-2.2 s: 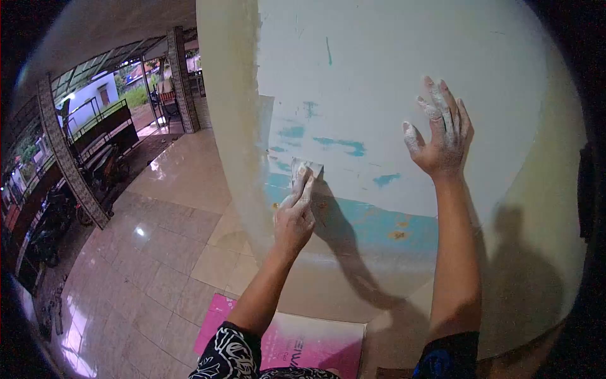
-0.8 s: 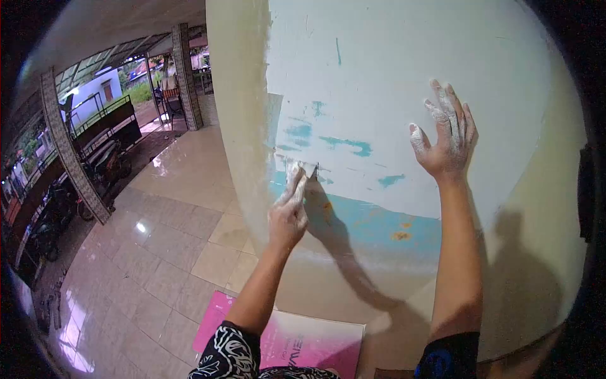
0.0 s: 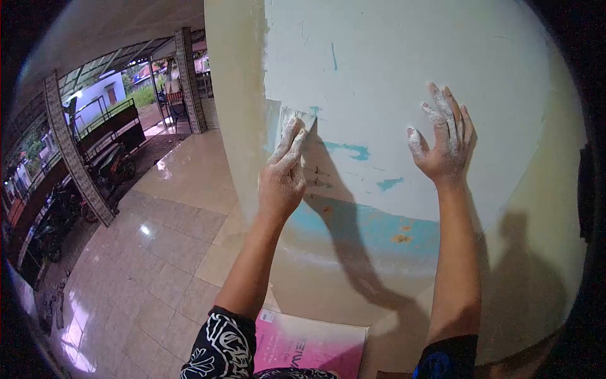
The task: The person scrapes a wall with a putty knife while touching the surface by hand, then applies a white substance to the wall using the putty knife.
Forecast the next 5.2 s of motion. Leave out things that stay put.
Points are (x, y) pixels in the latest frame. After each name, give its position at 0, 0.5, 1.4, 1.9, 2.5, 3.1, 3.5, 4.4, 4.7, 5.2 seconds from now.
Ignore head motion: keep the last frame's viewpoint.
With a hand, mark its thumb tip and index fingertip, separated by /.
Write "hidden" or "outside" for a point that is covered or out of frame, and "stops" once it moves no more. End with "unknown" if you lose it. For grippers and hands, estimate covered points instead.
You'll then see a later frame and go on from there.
metal putty knife with yellow handle: (294, 134) (296, 131) (315, 137) (327, 158) (333, 159) (337, 147) (339, 167) (363, 143) (366, 141) (358, 174)
left hand: (292, 164)/(304, 131) (295, 160)/(307, 129) (312, 166)/(324, 132) (324, 178)/(336, 149) (332, 181)/(342, 153) (335, 178)/(344, 147) (337, 189)/(349, 161) (362, 170)/(373, 141) (363, 172)/(375, 141) (353, 193)/(364, 167)
right hand: (417, 125)/(425, 108) (416, 126)/(425, 109) (407, 130)/(415, 115) (408, 128)/(414, 114) (404, 129)/(409, 115) (402, 129)/(407, 117) (402, 120)/(409, 89) (440, 143)/(446, 115) stops

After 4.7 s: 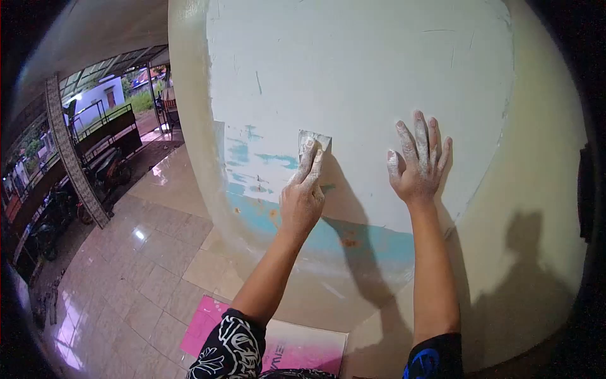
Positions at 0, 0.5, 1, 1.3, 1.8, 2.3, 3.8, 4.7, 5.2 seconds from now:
metal putty knife with yellow handle: (312, 153) (311, 184) (294, 191) (285, 200) (286, 207) (292, 212) (271, 211) (258, 191) (267, 179)
left hand: (311, 183)/(321, 153) (307, 203)/(315, 178) (290, 213)/(299, 190) (283, 219)/(289, 197) (283, 225)/(291, 204) (290, 232)/(297, 212) (269, 230)/(275, 210) (258, 211)/(262, 187) (268, 198)/(273, 175)
right hand: (394, 151)/(399, 123) (395, 150)/(399, 122) (395, 150)/(400, 123) (397, 148)/(402, 122) (403, 150)/(406, 122) (399, 149)/(405, 123) (320, 167)/(312, 142) stops

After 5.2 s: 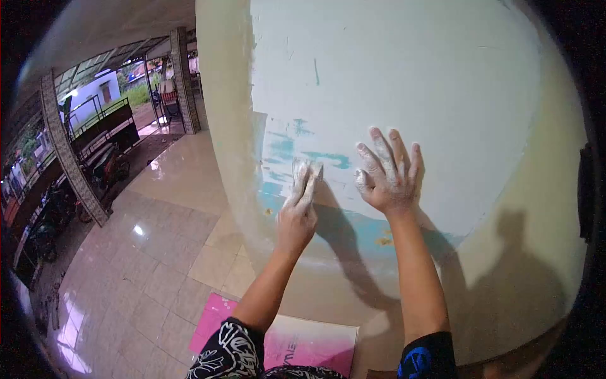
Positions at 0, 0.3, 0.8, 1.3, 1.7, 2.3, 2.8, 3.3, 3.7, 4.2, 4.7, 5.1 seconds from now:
metal putty knife with yellow handle: (305, 179) (308, 153) (321, 161) (340, 157) (348, 179) (358, 159) (363, 187) (371, 154) (358, 156) (329, 157) (320, 162) (335, 174)
left hand: (305, 199)/(313, 175) (306, 179)/(317, 147) (317, 184)/(329, 154) (339, 184)/(348, 154) (345, 204)/(356, 176) (355, 186)/(367, 159) (358, 212)/(371, 186) (366, 187)/(379, 154) (354, 188)/(365, 156) (325, 187)/(336, 160) (317, 186)/(328, 156) (336, 203)/(339, 168)
right hand: (365, 168)/(361, 145) (366, 169)/(362, 146) (370, 166)/(361, 145) (429, 164)/(433, 139) (429, 164)/(431, 140) (430, 164)/(431, 141) (429, 163)/(432, 141) (430, 165)/(432, 142) (431, 165)/(433, 143) (434, 167)/(436, 144) (435, 166)/(438, 142) (423, 182)/(434, 158)

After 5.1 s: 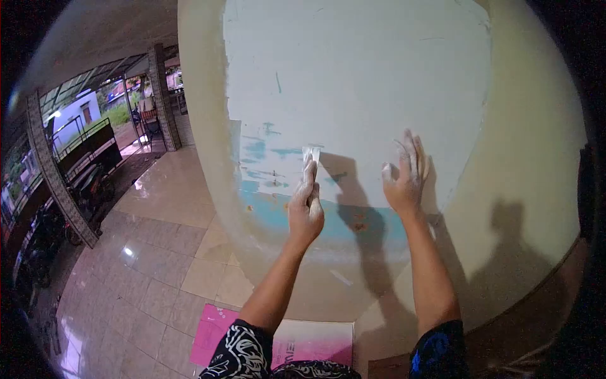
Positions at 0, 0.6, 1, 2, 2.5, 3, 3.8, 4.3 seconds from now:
metal putty knife with yellow handle: (311, 166) (397, 184) (379, 176) (366, 177) (360, 172) (355, 174) (358, 158) (350, 189)
left hand: (314, 190)/(313, 160) (346, 173)/(338, 139) (310, 185)/(301, 128) unknown
right hand: (388, 166)/(395, 145) (389, 211)/(397, 186) (372, 196)/(378, 172) (359, 197)/(369, 172) (349, 195)/(361, 168) (344, 198)/(358, 169) (348, 184)/(362, 156) (343, 203)/(355, 174)

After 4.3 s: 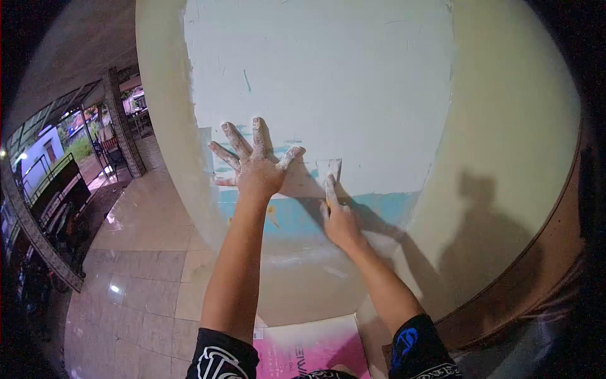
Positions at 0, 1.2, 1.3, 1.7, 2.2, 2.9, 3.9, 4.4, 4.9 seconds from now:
metal putty knife with yellow handle: (329, 181) (334, 143) (336, 154) (343, 176) (358, 151) (371, 146) (383, 160) (398, 142) (406, 167)
left hand: (304, 151)/(256, 124) (302, 151)/(251, 120) (304, 152)/(253, 122) (305, 151)/(248, 124) (318, 152)/(258, 127) (334, 152)/(258, 125) (354, 152)/(280, 121) stops
right hand: (324, 196)/(332, 165) (327, 172)/(334, 141) (327, 184)/(335, 152) (335, 199)/(342, 170) (355, 176)/(359, 148) (367, 170)/(369, 154) (380, 185)/(383, 165) (394, 168)/(396, 163) (402, 178)/(404, 164)

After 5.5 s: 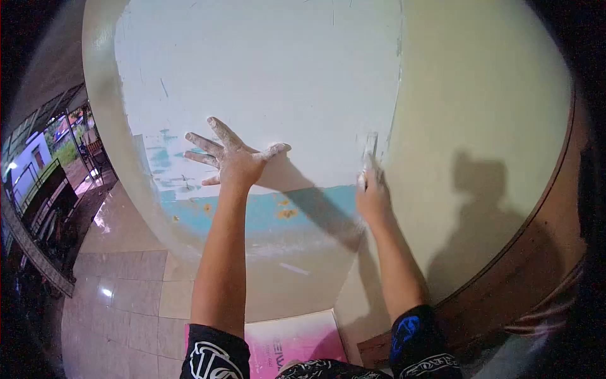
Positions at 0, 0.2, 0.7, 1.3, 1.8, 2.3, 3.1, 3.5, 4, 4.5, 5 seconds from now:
metal putty knife with yellow handle: (367, 154) (372, 147) (373, 154) (373, 142) (371, 169) (363, 190) (361, 162) (351, 164) (340, 195) (334, 177) (323, 182)
left hand: (287, 148)/(209, 123) (287, 147)/(209, 124) (286, 147)/(210, 124) (287, 148)/(210, 124) (289, 148)/(212, 123) (288, 149)/(211, 123) (289, 148)/(211, 124) (288, 150)/(212, 123) (280, 171)/(217, 132) (265, 197)/(226, 147) (267, 197)/(225, 148)
right hand: (362, 174)/(369, 157) (365, 170)/(371, 151) (365, 172)/(374, 153) (363, 169)/(369, 151) (362, 191)/(372, 169) (355, 205)/(363, 184) (352, 188)/(361, 164) (341, 196)/(350, 172) (333, 217)/(340, 194) (326, 206)/(333, 181) (314, 210)/(321, 184)

